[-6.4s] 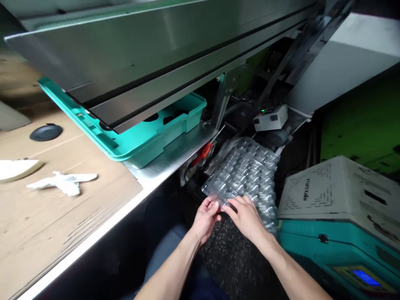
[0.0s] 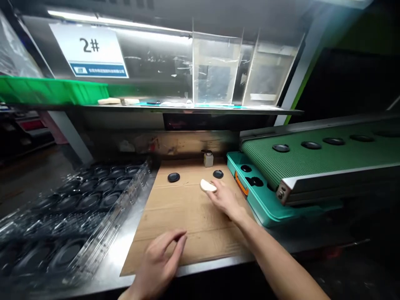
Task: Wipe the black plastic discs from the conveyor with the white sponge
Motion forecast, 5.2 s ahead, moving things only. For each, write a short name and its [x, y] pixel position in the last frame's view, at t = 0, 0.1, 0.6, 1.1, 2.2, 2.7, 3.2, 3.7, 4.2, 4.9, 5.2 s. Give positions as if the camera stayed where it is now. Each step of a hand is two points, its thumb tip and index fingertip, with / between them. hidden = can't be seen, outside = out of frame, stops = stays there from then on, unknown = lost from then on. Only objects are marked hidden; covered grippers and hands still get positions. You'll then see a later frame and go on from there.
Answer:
white sponge: [208, 186] [206, 184] [207, 187] hidden [195, 184] [192, 188] [208, 176] [195, 193] [200, 186] [203, 176] [211, 176]
black plastic disc: [281, 148] [281, 148] [281, 148] [258, 142] hidden [197, 185] [194, 185] [193, 185] [192, 187] [196, 187] [193, 186]
left hand: [184, 248]/[187, 240] [200, 220]/[203, 220] [257, 145]/[253, 143] [267, 145]/[259, 141] [191, 180]/[197, 176] [192, 180]/[196, 175] [190, 180]/[196, 177] [192, 180]/[198, 177] [191, 181]/[198, 179] [193, 182]/[198, 179] [188, 180]/[194, 177]

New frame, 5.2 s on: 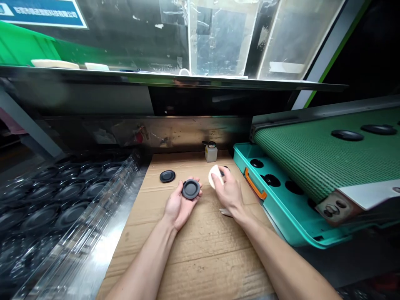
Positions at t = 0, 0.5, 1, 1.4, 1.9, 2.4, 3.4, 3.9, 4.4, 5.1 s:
white sponge: [215, 176] [215, 182] [214, 176] [201, 188] [198, 194] [215, 183] [214, 187] [244, 159] [214, 177] [216, 176]
black plastic disc: [191, 189] [187, 190] [191, 190] [194, 198] [192, 192] [193, 189] [159, 253] [156, 251] [153, 249] [153, 249]
black plastic disc: [225, 169] [225, 169] [225, 169] [225, 169] [225, 169] [225, 169] [225, 169] [228, 167] [204, 187] [204, 187]
left hand: [185, 182]/[193, 178] [173, 181]/[191, 180] [179, 181]/[194, 180] [195, 184]/[205, 180] [191, 184]/[199, 180] [200, 188]/[194, 174] [162, 236]/[156, 226] [235, 168]/[230, 164] [198, 176]/[208, 177] [199, 180]/[209, 175]
right hand: [213, 176]/[215, 169] [214, 181]/[216, 174] [214, 178]/[216, 171] [203, 187]/[206, 175] [202, 193]/[196, 190] [216, 181]/[213, 178] [218, 184]/[216, 182] [250, 163]/[251, 155] [219, 176]/[215, 170] unknown

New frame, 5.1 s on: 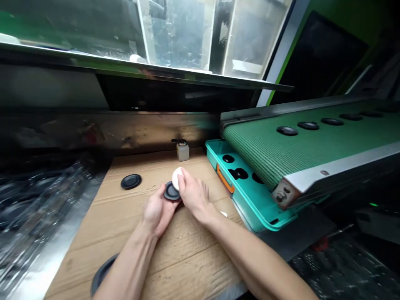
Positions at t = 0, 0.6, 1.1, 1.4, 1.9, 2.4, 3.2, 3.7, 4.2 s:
white sponge: [183, 179] [185, 179] [181, 186] [178, 184] [186, 177] [188, 178] [190, 180] [194, 176] [170, 191]
black plastic disc: [172, 192] [170, 193] [176, 197] [172, 196] [164, 192] [166, 194] [160, 195] [169, 192] [161, 192]
left hand: [164, 185]/[176, 179] [162, 186]/[172, 183] [170, 188]/[176, 182] [168, 188]/[175, 182] [152, 187]/[163, 181] [161, 183]/[172, 181] [153, 185]/[169, 183] [177, 192]/[154, 172] [157, 184]/[167, 179]

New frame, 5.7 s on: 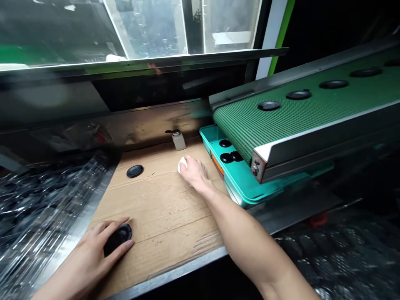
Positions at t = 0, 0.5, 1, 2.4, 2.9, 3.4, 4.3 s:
black plastic disc: [118, 238] [116, 234] [119, 235] [103, 247] stops
teal plastic bin: [247, 169] [247, 169] [272, 177] [273, 216] [282, 224] [289, 226] [288, 225]
stack of black plastic discs: hidden hidden [315, 205] [300, 246] [265, 201] [254, 197] [236, 190]
left hand: [128, 240]/[128, 221] [128, 231]/[129, 218] [131, 233]/[132, 219] outside/[236, 271] outside/[235, 272] outside/[237, 272] outside/[234, 272]
right hand: [182, 164]/[185, 164] [191, 183]/[195, 178] [258, 232]/[266, 240] [315, 265]/[289, 225] [275, 212]/[258, 190] unknown

